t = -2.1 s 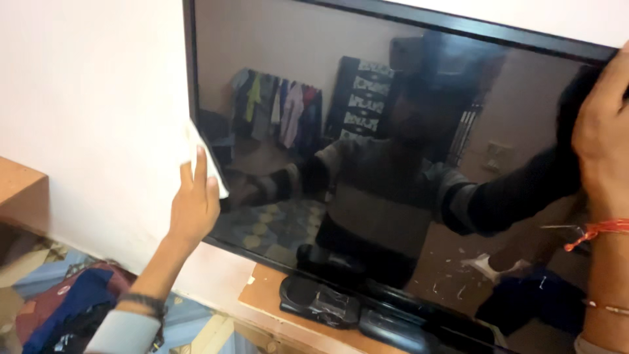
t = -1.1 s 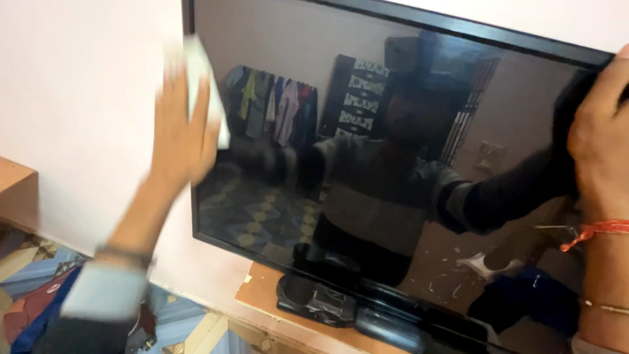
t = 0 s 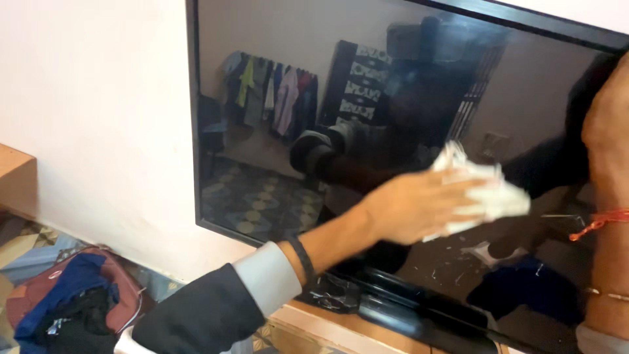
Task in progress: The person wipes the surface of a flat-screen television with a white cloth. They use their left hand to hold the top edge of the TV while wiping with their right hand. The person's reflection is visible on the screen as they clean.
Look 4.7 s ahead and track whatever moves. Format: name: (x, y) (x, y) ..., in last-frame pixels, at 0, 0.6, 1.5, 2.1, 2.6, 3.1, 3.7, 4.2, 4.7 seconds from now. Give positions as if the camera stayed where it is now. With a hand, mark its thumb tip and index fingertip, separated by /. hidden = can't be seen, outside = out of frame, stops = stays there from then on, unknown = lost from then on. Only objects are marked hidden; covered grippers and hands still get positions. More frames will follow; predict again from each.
white cloth: (477, 195) (316, 189) (330, 78) (379, 161) (424, 194) (425, 143) (326, 135) (286, 44) (297, 44)
left hand: (452, 216)/(494, 197) (323, 211)/(341, 177) (339, 131)/(345, 87) (365, 183)/(397, 150) (400, 204)/(423, 181) (406, 176)/(435, 137) (340, 175)/(348, 127) (304, 96)/(303, 49) (317, 76)/(319, 19)
right hand: (623, 55)/(591, 48) (625, 57)/(606, 36) (625, 57)/(610, 62) (624, 59)/(612, 67) (624, 60)/(610, 64) outside/(626, 71) outside/(619, 67) outside/(614, 59) outside/(615, 43)

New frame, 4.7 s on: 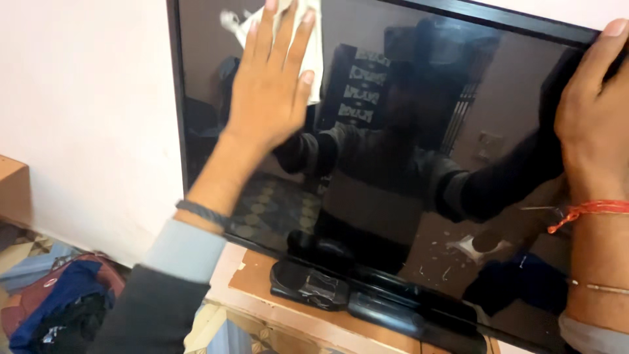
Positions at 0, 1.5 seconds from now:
white cloth: (285, 41) (226, 59)
left hand: (307, 73)/(307, 15) (250, 106)/(247, 67)
right hand: (615, 48)/(602, 38) (604, 55)/(593, 45)

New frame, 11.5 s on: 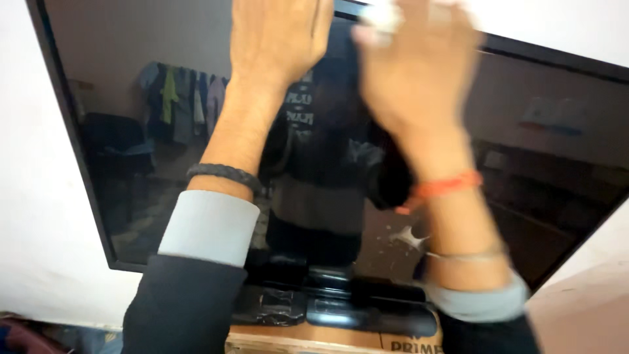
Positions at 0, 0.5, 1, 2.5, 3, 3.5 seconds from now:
white cloth: (398, 18) (611, 58) (368, 2) (358, 75) (446, 73) (560, 91)
right hand: (386, 48)/(411, 19) (568, 59)/(571, 65) (341, 22)/outside (309, 122)/(359, 52) (373, 89)/(442, 46) (491, 96)/(572, 66)

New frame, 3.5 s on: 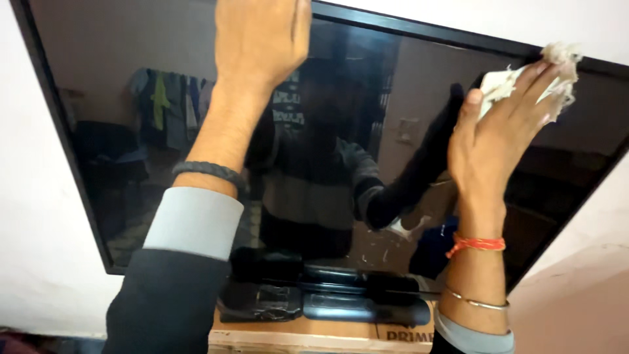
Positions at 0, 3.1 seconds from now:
white cloth: (531, 87) (381, 175)
right hand: (469, 93)/(541, 63) (359, 186)/(381, 153)

